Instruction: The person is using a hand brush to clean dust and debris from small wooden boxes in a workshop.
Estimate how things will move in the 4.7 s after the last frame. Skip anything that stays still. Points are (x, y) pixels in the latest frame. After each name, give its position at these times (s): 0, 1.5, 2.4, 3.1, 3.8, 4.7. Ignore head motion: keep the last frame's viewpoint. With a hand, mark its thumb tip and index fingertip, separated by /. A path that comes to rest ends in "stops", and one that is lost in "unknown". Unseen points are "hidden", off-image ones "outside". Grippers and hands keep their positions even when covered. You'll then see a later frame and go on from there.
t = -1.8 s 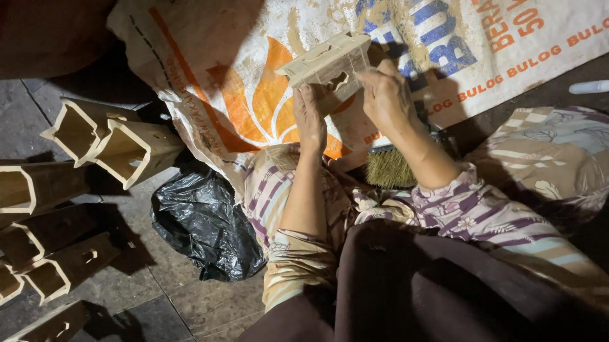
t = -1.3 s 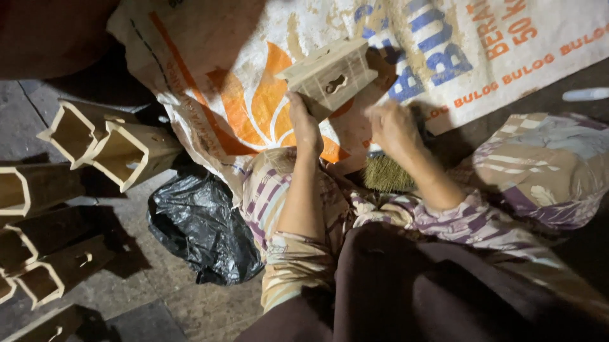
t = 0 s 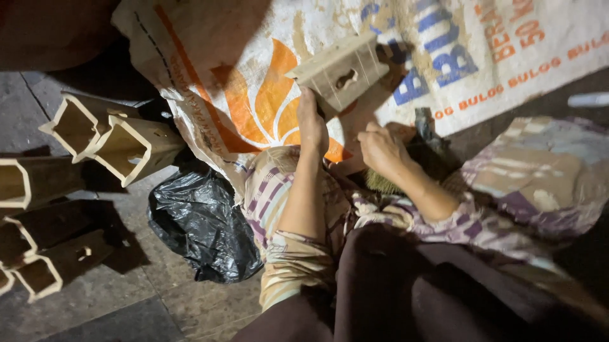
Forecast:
small thin scraping tool: hidden hidden (338, 87) (376, 75) (373, 84) (378, 58)
left hand: (305, 85)/(315, 80) (313, 90)/(315, 85) (310, 91)/(323, 97) (344, 97)/(331, 85) stops
right hand: (364, 137)/(364, 140) (354, 135)/(356, 138) (346, 90)/(337, 86) (381, 83)/(376, 79) (379, 86)/(376, 94) (382, 62)/(379, 56)

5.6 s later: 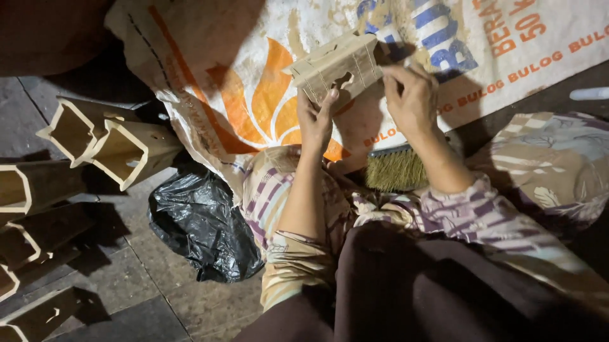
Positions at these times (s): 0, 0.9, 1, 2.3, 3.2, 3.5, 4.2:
small thin scraping tool: (380, 67) (387, 96) (386, 94) (370, 68) (375, 95) (349, 81) (348, 104)
left hand: (334, 93)/(315, 78) (336, 92)/(320, 77) (338, 92)/(323, 76) (335, 91)/(328, 75) (328, 89)/(324, 82) (294, 93)/(327, 87) (303, 89)/(317, 66)
right hand: (388, 77)/(384, 74) (390, 97)/(396, 113) (396, 109)/(397, 116) (382, 75)/(378, 68) (379, 98)/(374, 96) (355, 86)/(349, 82) (351, 108)/(347, 106)

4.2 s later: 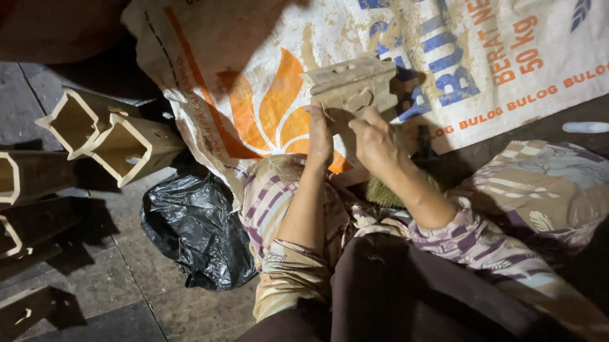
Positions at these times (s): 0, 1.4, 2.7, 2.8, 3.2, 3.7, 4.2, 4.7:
small wooden box with cutouts: (352, 90) (350, 92) (347, 94) (346, 95) (345, 93) (363, 98) stops
small thin scraping tool: (350, 122) (389, 112) (374, 81) (374, 82) (369, 98) (387, 139) (395, 101) (383, 89)
left hand: (309, 106)/(323, 84) (351, 109)/(339, 100) (338, 110)/(330, 92) (340, 111)/(331, 92) (336, 112)/(325, 93) (360, 127)/(352, 127) (351, 126)/(341, 100) (354, 123)/(341, 104)
right hand: (353, 126)/(349, 124) (401, 116)/(394, 113) (378, 87)/(376, 83) (379, 87)/(375, 83) (374, 104)/(369, 100) (395, 138)/(393, 133) (402, 106)/(400, 101) (390, 92)/(385, 87)

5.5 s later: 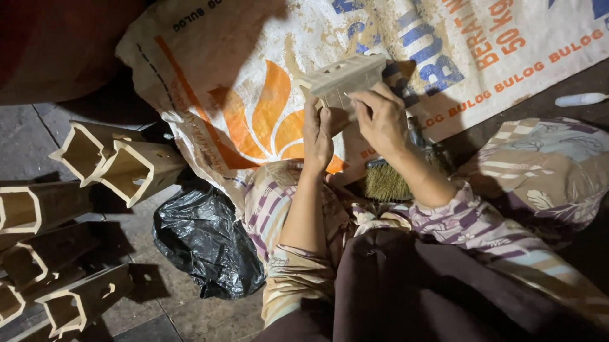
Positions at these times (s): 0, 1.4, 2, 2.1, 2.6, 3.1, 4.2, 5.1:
small wooden box with cutouts: (344, 85) (344, 85) (343, 81) (343, 81) (345, 85) (353, 70) (423, 24) (423, 24)
small wooden box with cutouts: (139, 171) (139, 171) (139, 171) (139, 171) (139, 171) (139, 171) (140, 163) (330, 102)
small thin scraping tool: (347, 95) (343, 94) (328, 96) (332, 102) (374, 100) (421, 99) (414, 96) (400, 84)
left hand: (323, 109)/(322, 91) (322, 108)/(321, 89) (324, 106)/(322, 87) (322, 107)/(320, 89) (338, 119)/(327, 116) (345, 99)/(336, 89) (157, 157)/(154, 166) (331, 127)/(318, 124)
right hand: (356, 101)/(351, 97) (351, 98)/(343, 94) (335, 100)/(330, 98) (339, 110)/(334, 108) (413, 108)/(406, 106) (433, 107)/(424, 100) (419, 104)/(415, 94) (406, 82)/(400, 79)

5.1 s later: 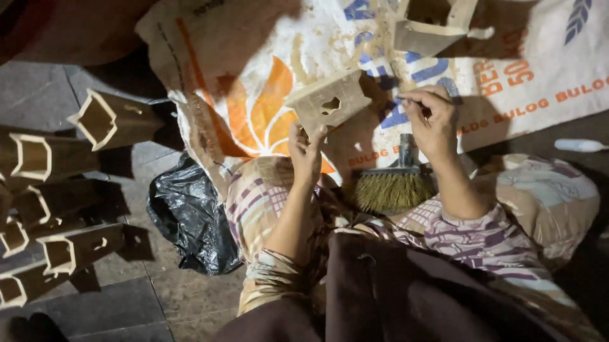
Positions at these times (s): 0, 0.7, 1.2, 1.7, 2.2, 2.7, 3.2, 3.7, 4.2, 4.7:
small wooden box with cutouts: (328, 103) (336, 106) (337, 108) (338, 105) (338, 106) (341, 103) (347, 105) (343, 107) (345, 101) (347, 100)
small thin scraping tool: (400, 98) (363, 99) (359, 103) (366, 119) (350, 116) (325, 112) (331, 119) (323, 118) (314, 116) (317, 117)
left hand: (324, 127)/(313, 122) (342, 135)/(321, 116) (340, 133)/(323, 118) (324, 131)/(310, 119) (293, 118)/(315, 109) (297, 117)/(317, 107) (307, 120)/(323, 112) (299, 116)/(319, 109) (304, 116)/(331, 114) (308, 115)/(330, 108)
right hand: (406, 96)/(401, 93) (369, 105)/(361, 98) (367, 109)/(360, 105) (373, 125)/(367, 123) (355, 116)/(351, 114) (333, 117)/(325, 112) (338, 126)/(333, 122) (359, 157)/(361, 154) (325, 122)/(316, 117) (325, 121)/(317, 117)

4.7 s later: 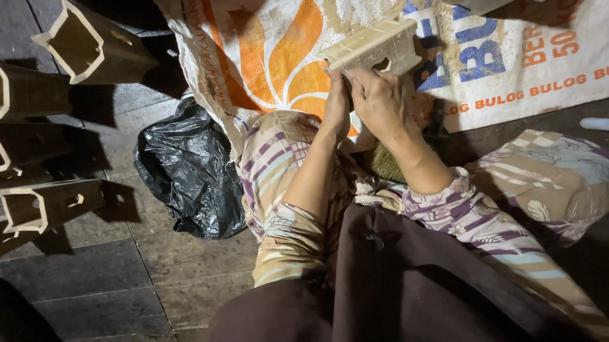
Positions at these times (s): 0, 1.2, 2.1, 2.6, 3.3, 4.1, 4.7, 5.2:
small wooden box with cutouts: (371, 57) (362, 60) (364, 61) (367, 61) (367, 59) (366, 62) (364, 69) (377, 66)
small thin scraping tool: (346, 72) (391, 49) (392, 75) (416, 57) (405, 39) (425, 87) (430, 75) (406, 55)
left hand: (325, 71)/(347, 66) (365, 77)/(357, 66) (363, 74)/(356, 70) (366, 78)/(352, 69) (369, 72)/(342, 63) (366, 106)/(345, 67) (333, 68)/(329, 72) (371, 75)/(360, 64)
right hand: (355, 78)/(346, 73) (400, 58)/(396, 48) (400, 75)/(393, 73) (423, 65)/(420, 59) (412, 40)/(407, 39) (435, 94)/(427, 84) (440, 86)/(435, 76) (414, 59)/(411, 54)

